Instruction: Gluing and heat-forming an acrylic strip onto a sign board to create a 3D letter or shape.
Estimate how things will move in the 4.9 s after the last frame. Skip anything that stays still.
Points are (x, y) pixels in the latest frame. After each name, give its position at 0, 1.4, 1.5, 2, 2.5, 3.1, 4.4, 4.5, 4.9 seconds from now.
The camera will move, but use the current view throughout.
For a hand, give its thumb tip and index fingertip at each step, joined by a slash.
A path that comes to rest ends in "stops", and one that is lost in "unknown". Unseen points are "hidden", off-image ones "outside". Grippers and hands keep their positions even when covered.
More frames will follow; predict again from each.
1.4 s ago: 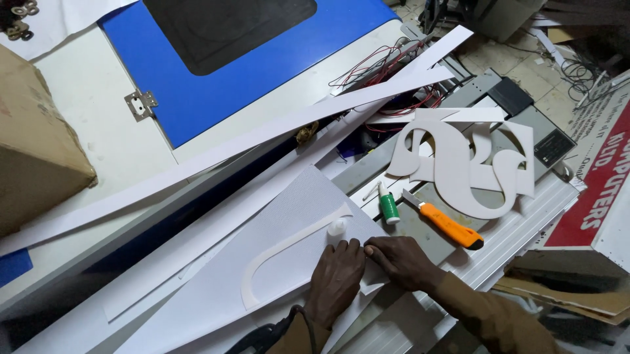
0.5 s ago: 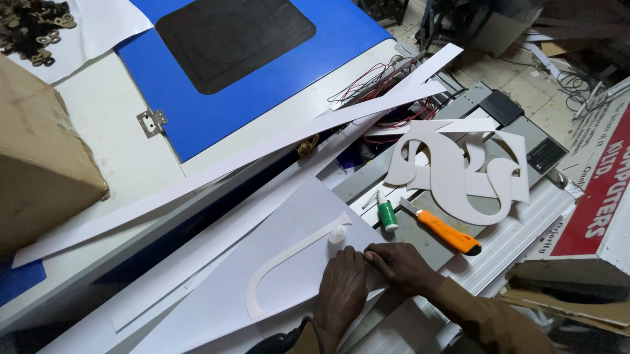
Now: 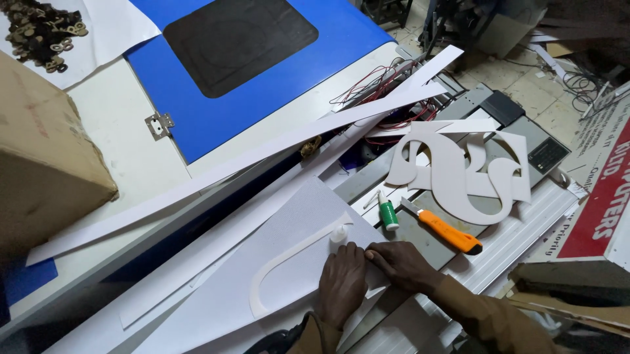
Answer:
left hand: (357, 273)/(362, 263) (352, 276)/(364, 264) (357, 274)/(364, 266) (362, 268)/(360, 269) (350, 284)/(351, 275) (345, 271)/(347, 271) (341, 272)/(346, 271) (341, 273)/(346, 272) (351, 282)/(347, 270)
right hand: (367, 254)/(369, 262) (368, 254)/(373, 264) (369, 254)/(373, 264) (367, 254)/(370, 264) (367, 252)/(368, 257) (377, 252)/(378, 236) (380, 258)/(377, 242) (378, 256)/(375, 243) (359, 248)/(356, 219)

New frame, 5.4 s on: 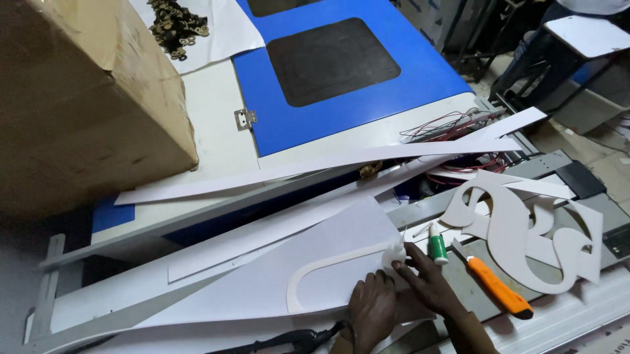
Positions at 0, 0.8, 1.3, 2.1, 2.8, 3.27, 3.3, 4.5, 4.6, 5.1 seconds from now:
clear glue bottle with thin nozzle: (395, 256) (464, 312) (437, 317) (428, 311) (430, 313) (436, 314) (436, 313) (422, 237) (426, 237) (415, 237)
left hand: (388, 299)/(389, 291) (406, 290)/(393, 292) (407, 286)/(395, 298) (406, 286)/(396, 294) (407, 285)/(396, 297) (406, 286)/(397, 297) (406, 287)/(397, 297) stops
right hand: (396, 264)/(398, 244) (452, 312)/(459, 302) (424, 314)/(434, 306) (420, 310)/(430, 304) (418, 311)/(430, 305) (424, 310)/(436, 304) (424, 310)/(436, 304) (420, 244)/(428, 230) (425, 241)/(434, 232) (421, 244)/(427, 218)

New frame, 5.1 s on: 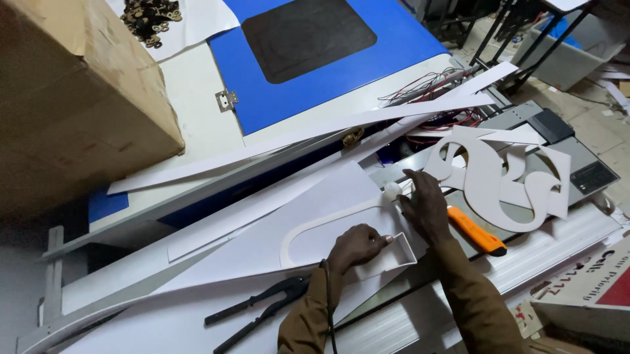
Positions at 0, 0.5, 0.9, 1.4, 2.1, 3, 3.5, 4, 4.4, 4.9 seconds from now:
clear glue bottle with thin nozzle: (394, 191) (390, 182) (387, 176) stops
green spray bottle with white top: hidden hidden hidden hidden (429, 217) (440, 258) (422, 264) (428, 226) stops
left hand: (389, 239)/(380, 248) (392, 240)/(383, 246) (394, 238)/(380, 247) (393, 237)/(369, 249) stops
right hand: (400, 198)/(404, 172) (394, 210)/(379, 194) (389, 191)/(385, 177) (391, 186)/(391, 173) (419, 223)/(426, 204) (433, 246)/(429, 249) (423, 244)/(417, 268) (426, 221)/(422, 222) (399, 235)/(393, 231) (398, 237)/(392, 233)

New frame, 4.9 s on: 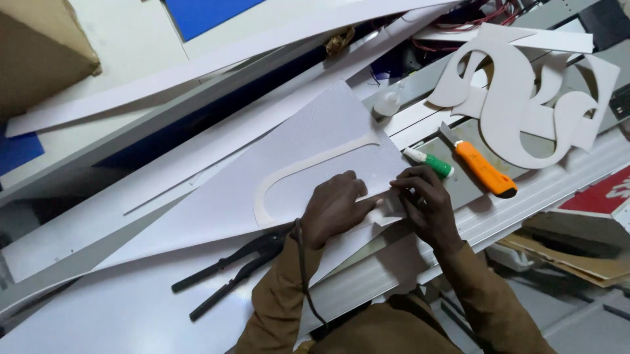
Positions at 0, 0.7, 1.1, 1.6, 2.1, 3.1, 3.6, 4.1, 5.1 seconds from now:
black hair straightener: (246, 259) (246, 259) (246, 259) (246, 259) (246, 259) (246, 259) (217, 281) (204, 295) (204, 295)
long white acrylic strip with bent end: (267, 228) (265, 233) (265, 232) (263, 228) (264, 231) (253, 234) (268, 218) (265, 209) (262, 213)
left hand: (376, 198)/(363, 199) (327, 213)/(338, 209) (334, 201)/(337, 210) (334, 199)/(338, 211) (339, 201)/(340, 209) (296, 276)/(279, 251) (272, 299)/(289, 280) (340, 209)/(336, 183) (313, 188)/(317, 188)
right hand: (399, 189)/(392, 186) (404, 196)/(399, 186) (403, 198)/(400, 192) (379, 196)/(374, 192) (364, 202)/(353, 189) (366, 199)/(358, 194) (371, 199)/(364, 188) (365, 177)/(360, 169) (361, 170)/(351, 162)

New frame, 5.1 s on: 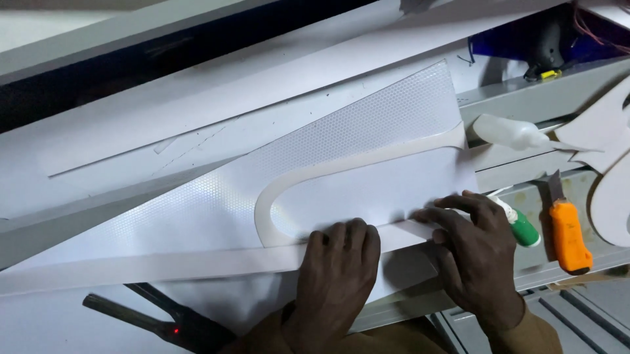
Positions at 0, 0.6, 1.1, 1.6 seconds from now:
clear glue bottle with thin nozzle: (509, 133) (509, 133) (509, 133) (520, 145)
long white acrylic strip with bent end: (274, 259) (274, 260) (273, 255) (269, 246)
left hand: (357, 239)/(360, 234) (348, 242)/(361, 244) (333, 249)/(357, 247) (344, 231)/(356, 230)
right hand: (438, 235)/(421, 210) (439, 235)/(423, 216) (497, 228)/(501, 214) (513, 168)/(524, 147)

